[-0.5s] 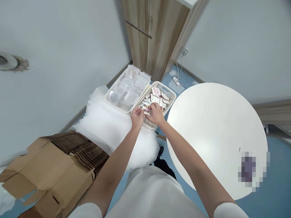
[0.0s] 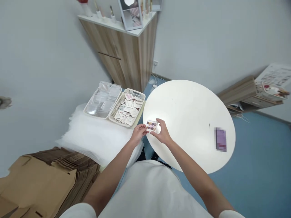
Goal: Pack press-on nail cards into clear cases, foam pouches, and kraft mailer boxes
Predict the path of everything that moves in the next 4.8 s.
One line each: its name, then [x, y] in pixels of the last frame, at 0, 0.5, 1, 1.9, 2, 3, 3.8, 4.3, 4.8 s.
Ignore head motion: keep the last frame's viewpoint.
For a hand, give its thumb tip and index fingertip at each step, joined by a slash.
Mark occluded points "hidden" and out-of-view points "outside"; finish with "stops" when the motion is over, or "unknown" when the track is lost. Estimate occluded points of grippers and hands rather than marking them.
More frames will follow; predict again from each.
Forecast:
white press-on nail card: [151, 127] [177, 141] [182, 140] [179, 142] [180, 142] [161, 131] [151, 125] [151, 119] [151, 118]
left hand: [148, 128]/[146, 127] [175, 141]/[172, 139] [178, 137]/[175, 133] [175, 140]/[173, 139] [176, 141]/[174, 140] [157, 136]/[159, 126] [148, 129]/[149, 121] [148, 124]/[148, 116] [148, 125]/[147, 115]
right hand: [152, 132]/[156, 119] [185, 140]/[182, 138] [188, 140]/[185, 138] [185, 155]/[187, 140] [186, 155]/[187, 141] [164, 138]/[166, 127] [153, 131]/[155, 123] [152, 125]/[156, 118] [151, 125]/[156, 117]

